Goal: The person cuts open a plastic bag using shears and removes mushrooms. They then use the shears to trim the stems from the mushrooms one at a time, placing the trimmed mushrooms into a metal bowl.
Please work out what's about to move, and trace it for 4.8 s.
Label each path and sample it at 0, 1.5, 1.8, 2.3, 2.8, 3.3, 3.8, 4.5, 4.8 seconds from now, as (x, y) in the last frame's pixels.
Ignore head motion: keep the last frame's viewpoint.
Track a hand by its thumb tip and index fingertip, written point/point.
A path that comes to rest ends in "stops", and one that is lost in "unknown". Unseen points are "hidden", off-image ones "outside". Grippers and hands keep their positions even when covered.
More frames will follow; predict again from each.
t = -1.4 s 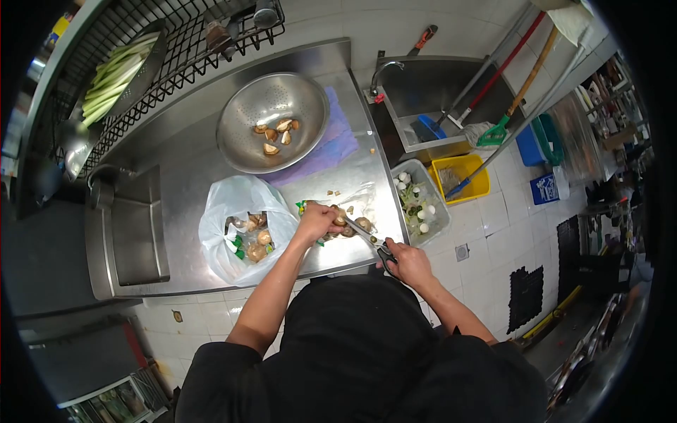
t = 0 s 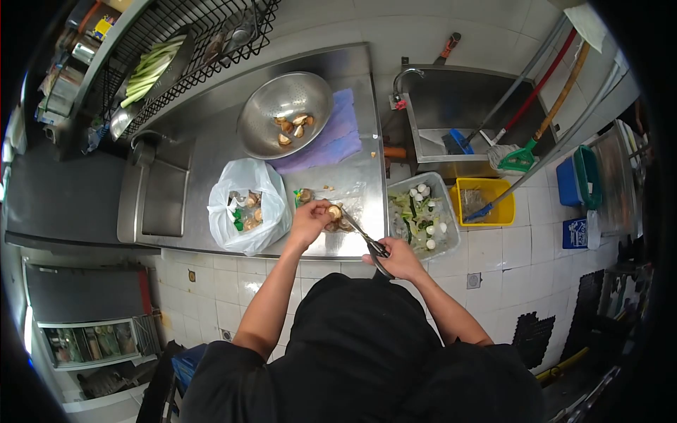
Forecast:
black-handled kitchen shears: (369, 241) (336, 209) (352, 239) (355, 233) (356, 244) (291, 165) (346, 227) (331, 227) (334, 231)
clear plastic mushroom bag with green trim: (338, 201) (338, 201) (338, 201) (338, 201) (338, 201) (338, 201) (338, 201) (317, 209) (308, 209)
brown mushroom: hidden hidden (324, 205) (327, 208) (323, 200) (276, 132) hidden hidden hidden
left hand: (331, 210)/(329, 202) (325, 207)/(331, 194) (322, 203)/(328, 197) (325, 198)/(330, 200) (315, 196)/(319, 195) (270, 130)/(273, 126) (317, 195)/(320, 188) (307, 186)/(305, 189) (304, 187)/(304, 189)
right hand: (363, 257)/(376, 250) (323, 218)/(339, 217) (343, 251)/(358, 246) (366, 258)/(370, 232) (347, 259)/(356, 248) (285, 184)/(297, 176) (342, 236)/(351, 240) (327, 245)/(347, 241) (327, 246)/(340, 242)

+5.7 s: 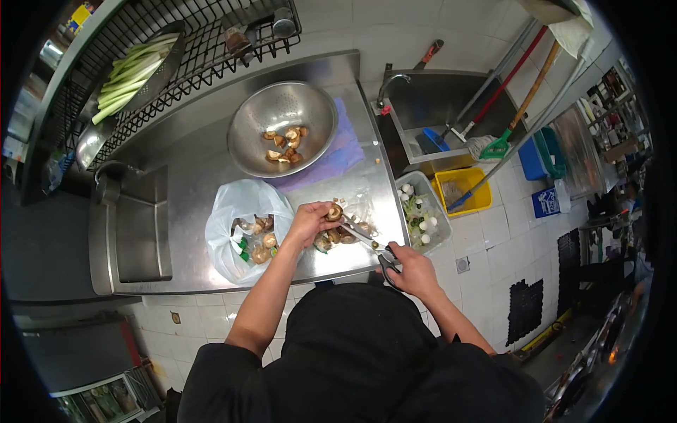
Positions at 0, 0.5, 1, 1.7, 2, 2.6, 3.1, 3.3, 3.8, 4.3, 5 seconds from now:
black-handled kitchen shears: (373, 245) (368, 247) (363, 249) (347, 228) (315, 184) (380, 242) (385, 256) (375, 255) (379, 252) (377, 248) (370, 248)
brown mushroom: (333, 213) (330, 218) (332, 223) (316, 193) (274, 152) hidden hidden hidden hidden hidden hidden
left hand: (327, 201)/(336, 203) (328, 205)/(333, 209) (332, 212)/(332, 216) (319, 196)/(312, 185) (280, 144)/(280, 145) (349, 232)/(345, 224) (342, 227)/(338, 218) (342, 228)/(340, 218) (344, 231)/(345, 219) (335, 225)/(340, 213) (331, 225)/(337, 215)
right hand: (385, 265)/(393, 243) (379, 269)/(384, 245) (373, 265)/(377, 248) (345, 247)/(350, 233) (312, 202)/(322, 192) (378, 255)/(384, 251) (382, 272)/(389, 263) (379, 275)/(388, 262) (381, 273)/(394, 257) (387, 270)/(393, 245) (383, 268)/(385, 245)

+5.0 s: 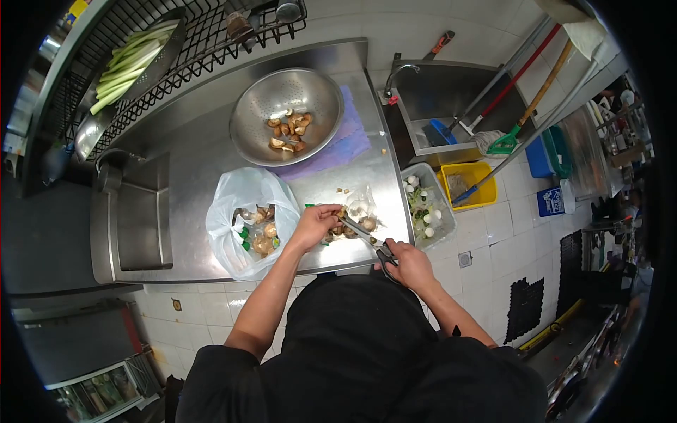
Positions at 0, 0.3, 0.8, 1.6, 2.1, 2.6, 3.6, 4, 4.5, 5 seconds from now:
black-handled kitchen shears: (373, 241) (378, 251) (396, 237) (386, 246) (375, 254) (342, 232) (387, 248) (378, 246) (378, 259) (370, 249)
brown mushroom: (368, 224) (368, 224) (368, 224) (344, 211) (345, 226) (321, 188) hidden hidden hidden hidden
brown mushroom: hidden hidden hidden hidden hidden hidden hidden (341, 220) (337, 223) (337, 201)
left hand: (334, 216)/(340, 206) (338, 219)/(340, 213) (325, 165)/(324, 159) (348, 220)/(346, 202) (343, 217)/(345, 217) (323, 193)/(325, 177) (342, 231)/(354, 222) (337, 211)/(343, 211) (334, 212)/(334, 216) (335, 200)/(338, 190)
right hand: (386, 261)/(388, 238) (381, 265)/(382, 252) (391, 254)/(398, 244) (389, 267)/(401, 243) (379, 273)/(385, 257) (330, 249)/(340, 236) (379, 260)/(387, 250) (389, 268)/(395, 243) (377, 274)/(386, 267) (366, 266)/(369, 257)

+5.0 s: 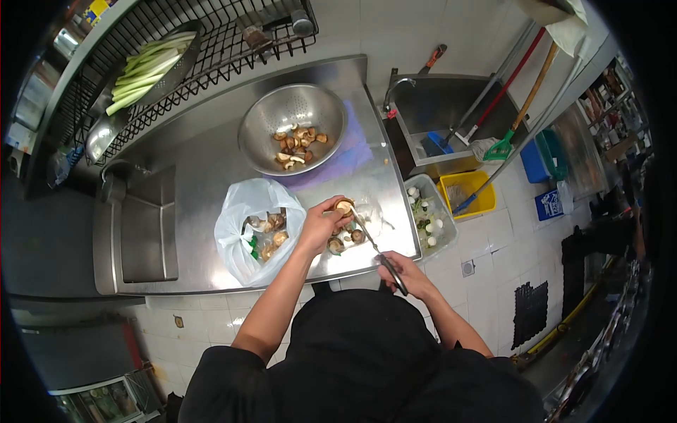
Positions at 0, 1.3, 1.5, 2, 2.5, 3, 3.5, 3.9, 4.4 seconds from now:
black-handled kitchen shears: (378, 252) (405, 238) (396, 240) (375, 252) (383, 263) (352, 206) (381, 237) (384, 255) (375, 251)
brown mushroom: (358, 237) (348, 221) (347, 218) (345, 227) (337, 219) (311, 153) hidden hidden hidden
left hand: (342, 206)/(345, 197) (359, 234)/(360, 223) (350, 222)/(350, 207) (341, 222)/(346, 215) (343, 215)/(339, 211) (311, 154)/(304, 140) (336, 227)/(335, 226) (345, 217)/(343, 210) (336, 213)/(341, 216)
right hand: (375, 268)/(376, 260) (409, 262)/(417, 244) (401, 264)/(408, 244) (386, 272)/(390, 252) (386, 274)/(384, 278) (348, 224)/(351, 218) (378, 247)/(381, 250) (386, 274)/(393, 254) (389, 270)/(392, 251)

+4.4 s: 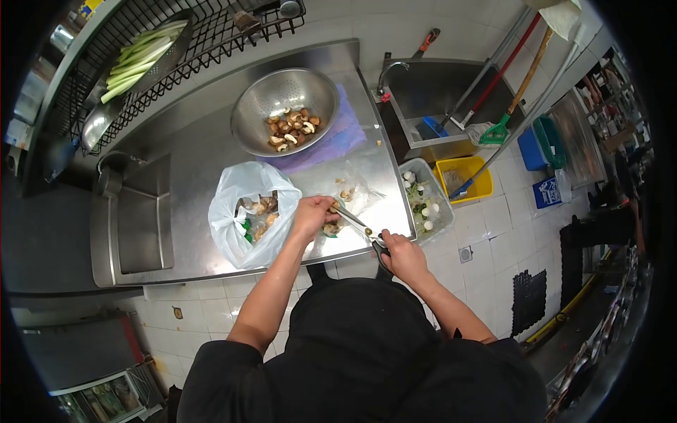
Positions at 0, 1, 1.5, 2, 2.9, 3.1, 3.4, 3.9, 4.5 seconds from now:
brown mushroom: (330, 228) (330, 228) hidden hidden (329, 206) (331, 211) (327, 211) (330, 210) (332, 194)
left hand: (328, 193)/(334, 197) (290, 127)/(292, 127) (329, 231)/(328, 225) (330, 229)/(328, 220) (322, 201)/(327, 201) (327, 201)/(332, 204) (332, 201)/(335, 206) (325, 202)/(330, 202) (328, 195)/(328, 184)
right hand: (383, 251)/(385, 231) (374, 259)/(381, 248) (372, 257)/(383, 250) (375, 253)/(388, 242) (381, 258)/(387, 231) (384, 257)/(387, 228) (382, 257)/(385, 229) (377, 254)/(382, 235) (357, 249)/(361, 239)

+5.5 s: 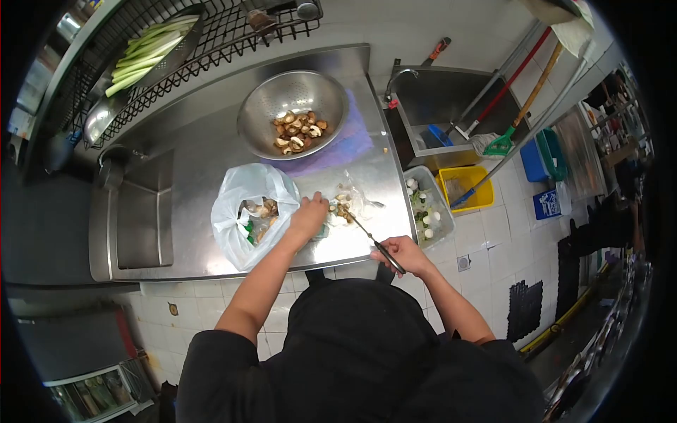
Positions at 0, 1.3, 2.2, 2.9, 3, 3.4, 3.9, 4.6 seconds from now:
black-handled kitchen shears: (373, 240) (371, 230) (386, 237) (454, 254) (461, 260) (464, 245) (397, 226) (378, 239)
clear plastic mushroom bag with green trim: (342, 209) (342, 209) (342, 209) (436, 195) (447, 191) (436, 207) hidden hidden
left hand: (319, 212)/(320, 209) (324, 189)/(331, 186) (299, 118)/(298, 120) (422, 200)/(429, 185) (440, 199)/(444, 181) (407, 177)/(402, 167) (266, 208)/(248, 200) (282, 205)/(256, 196)
right hand: (373, 250)/(379, 250) (384, 254)/(388, 228) (381, 255)/(389, 247) (446, 264)/(451, 260) (454, 264)/(458, 262) (456, 252)/(458, 247) (397, 246)/(402, 231) (375, 247)/(378, 251)

